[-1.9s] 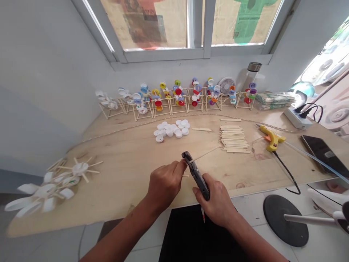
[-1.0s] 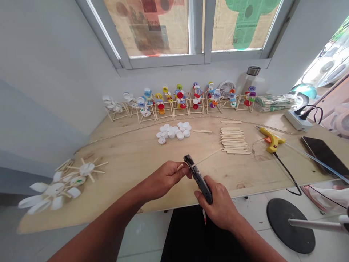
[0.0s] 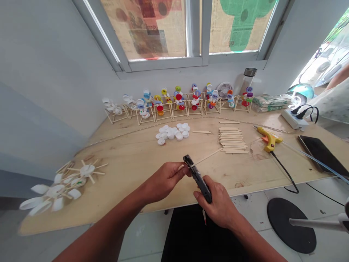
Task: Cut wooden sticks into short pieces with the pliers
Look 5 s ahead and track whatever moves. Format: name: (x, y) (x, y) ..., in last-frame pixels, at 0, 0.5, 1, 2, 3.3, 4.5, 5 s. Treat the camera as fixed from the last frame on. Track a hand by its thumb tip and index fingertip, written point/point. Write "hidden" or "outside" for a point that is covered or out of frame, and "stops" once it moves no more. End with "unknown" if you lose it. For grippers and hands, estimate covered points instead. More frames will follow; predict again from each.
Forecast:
short wooden stick piece: (180, 167) (187, 173) (184, 172) (186, 176) (184, 172) (183, 173) (179, 168)
left hand: (190, 168)/(190, 180) (185, 168)/(187, 169) (184, 172)/(188, 172) (182, 168)/(185, 164) (182, 169)/(186, 170) (183, 168)/(185, 170) (187, 167)/(190, 174)
right hand: (198, 194)/(202, 194) (197, 187)/(202, 190) (197, 191)/(202, 192) (196, 187)/(202, 189) (196, 188)/(200, 189) (196, 189)/(201, 190) (196, 191)/(201, 191)

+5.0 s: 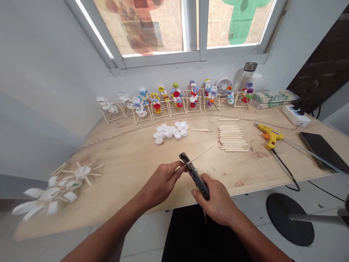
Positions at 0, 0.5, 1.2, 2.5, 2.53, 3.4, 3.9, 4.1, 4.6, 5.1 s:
short wooden stick piece: (177, 169) (176, 164) (181, 171) (176, 164) (177, 164) (181, 168) (176, 163) (177, 163) (183, 173) (186, 172)
left hand: (185, 168)/(189, 175) (187, 166)/(187, 178) (186, 170)/(189, 175) (189, 167)/(189, 179) (189, 167)/(189, 179) (186, 167)/(189, 174) (187, 163)/(187, 178) (187, 164)/(187, 175) (181, 170)/(184, 170) (177, 170)/(184, 164)

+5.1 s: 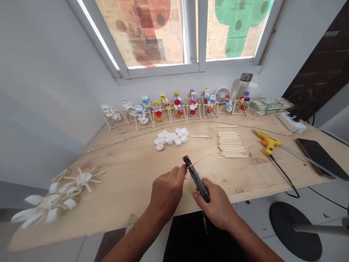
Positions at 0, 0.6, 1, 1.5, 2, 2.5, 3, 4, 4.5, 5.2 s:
black cutting pliers: (197, 179) (200, 169) (192, 140) (190, 143) stops
long wooden stick: (200, 159) (202, 152) (198, 123) (194, 127) stops
short wooden stick piece: (187, 178) (189, 169) (183, 140) (180, 143) (180, 144) (179, 144) (179, 144) (180, 147) (178, 148) (176, 148)
left hand: (178, 176)/(185, 169) (183, 163)/(186, 160) (179, 135)/(181, 133) (178, 135)/(180, 136) (176, 137)/(179, 141) (175, 136)/(179, 142) (178, 137)/(178, 133) (177, 137)/(180, 137) (177, 137)/(180, 136) (177, 137)/(179, 140)
right hand: (196, 194)/(199, 195) (197, 184)/(198, 185) (189, 151)/(191, 151) stops

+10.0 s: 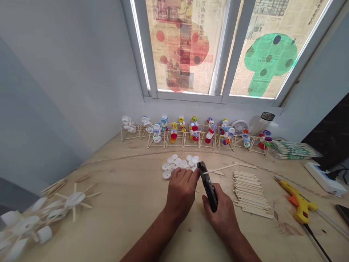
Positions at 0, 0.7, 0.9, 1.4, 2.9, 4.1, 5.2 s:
short wooden stick piece: (196, 191) (195, 194) (194, 193) (192, 193) (193, 191) (193, 188) (192, 185)
left hand: (195, 176)/(200, 176) (198, 177)/(199, 176) (197, 178)/(199, 176) (195, 178)/(198, 181) (192, 178)/(194, 186) (191, 177)/(189, 181) (187, 176)/(187, 179)
right hand: (207, 198)/(206, 192) (207, 198)/(205, 191) (206, 198)/(206, 190) (207, 199)/(206, 189) (207, 199)/(207, 196) (200, 199)/(203, 203) (200, 197)/(204, 201)

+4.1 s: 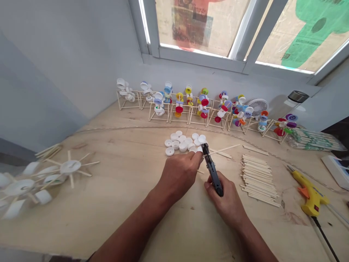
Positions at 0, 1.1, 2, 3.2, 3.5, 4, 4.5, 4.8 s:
black cutting pliers: (212, 170) (213, 167) (213, 166) (221, 170) (220, 169) (221, 170) (235, 178) (275, 216)
long wooden stick: (221, 150) (221, 151) (239, 174) stops
short wooden stick piece: (200, 172) (199, 169) (196, 165) (202, 169) (203, 171) (202, 170) (203, 169) (230, 171)
left hand: (199, 161)/(196, 164) (194, 158)/(194, 161) (195, 156)/(193, 159) (203, 168)/(200, 168) (204, 169)/(201, 169) (203, 168)/(201, 168) (206, 168)/(204, 169) (232, 173)/(228, 174)
right hand: (207, 184)/(209, 188) (207, 181)/(210, 186) (207, 181)/(209, 183) (212, 177)/(213, 180) (212, 177)/(212, 179) (213, 177)/(213, 179) (223, 192)/(223, 191) (264, 225)/(252, 221)

